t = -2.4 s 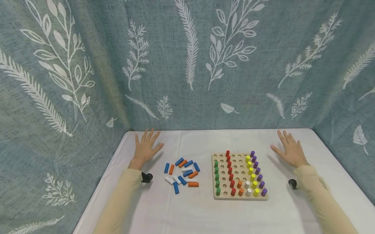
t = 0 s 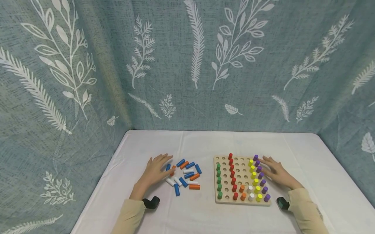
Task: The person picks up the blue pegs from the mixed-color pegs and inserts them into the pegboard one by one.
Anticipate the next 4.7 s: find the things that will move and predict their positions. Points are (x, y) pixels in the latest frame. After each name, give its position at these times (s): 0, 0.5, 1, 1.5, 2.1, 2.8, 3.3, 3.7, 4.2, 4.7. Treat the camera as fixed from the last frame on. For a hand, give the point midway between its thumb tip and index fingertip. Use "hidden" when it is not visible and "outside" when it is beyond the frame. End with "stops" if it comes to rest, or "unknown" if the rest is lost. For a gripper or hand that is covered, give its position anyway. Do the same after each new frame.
blue wooden peg: (168, 167) (168, 167) (167, 169) (168, 166) (171, 163) (174, 158) (178, 158) (180, 158) (186, 157) (191, 157)
left hand: (167, 161) (163, 166) (162, 167) (162, 165) (166, 162) (168, 157) (173, 156) (175, 156) (180, 156) (184, 155)

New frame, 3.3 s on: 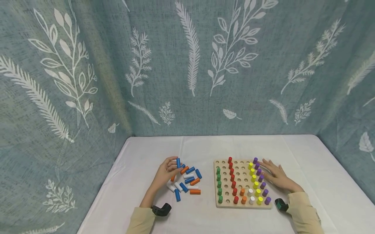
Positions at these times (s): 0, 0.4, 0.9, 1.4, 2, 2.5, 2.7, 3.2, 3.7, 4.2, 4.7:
blue wooden peg: (178, 163) (180, 162) (186, 161) (191, 161) (196, 163) (203, 165) (205, 166) (209, 167) (213, 169) (218, 174) (222, 180)
left hand: (173, 161) (175, 161) (180, 160) (184, 160) (190, 162) (197, 164) (198, 165) (203, 166) (207, 169) (212, 174) (216, 179)

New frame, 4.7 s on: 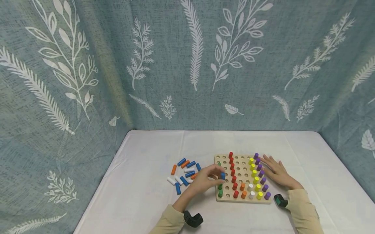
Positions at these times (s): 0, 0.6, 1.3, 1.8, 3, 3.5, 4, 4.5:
blue wooden peg: (223, 175) (226, 181) (228, 187) (229, 190) (229, 193) stops
left hand: (216, 174) (220, 180) (222, 186) (222, 189) (223, 192) (223, 191) (222, 189) (218, 183)

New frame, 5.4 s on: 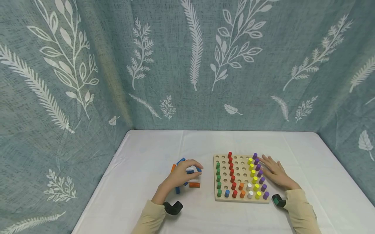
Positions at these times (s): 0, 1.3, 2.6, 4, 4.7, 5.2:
blue wooden peg: (178, 190) (178, 190) (178, 186) (190, 172) (201, 173) (209, 173)
left hand: (194, 170) (174, 180) (172, 185) (183, 170) (194, 171) (203, 172)

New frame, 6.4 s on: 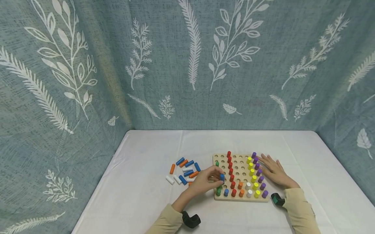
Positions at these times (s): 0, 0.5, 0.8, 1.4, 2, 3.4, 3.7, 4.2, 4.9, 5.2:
blue wooden peg: (222, 177) (224, 179) (225, 182) (225, 183) stops
left hand: (215, 176) (218, 178) (219, 180) (219, 181) (219, 182) (206, 173) (199, 172) (186, 171) (178, 169) (175, 166)

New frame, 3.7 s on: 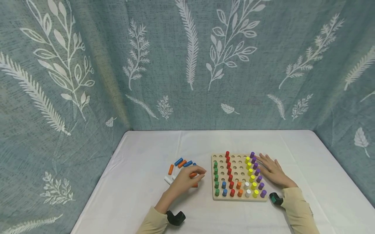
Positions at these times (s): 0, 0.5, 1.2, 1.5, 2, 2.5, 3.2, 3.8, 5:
blue wooden peg: (179, 161) (179, 161) (179, 161) (179, 161) (179, 161) (178, 162) (179, 162) (179, 160) (189, 159)
left hand: (198, 172) (185, 171) (176, 170) (174, 166) (173, 163) (172, 161) (173, 161) (173, 159) (183, 158)

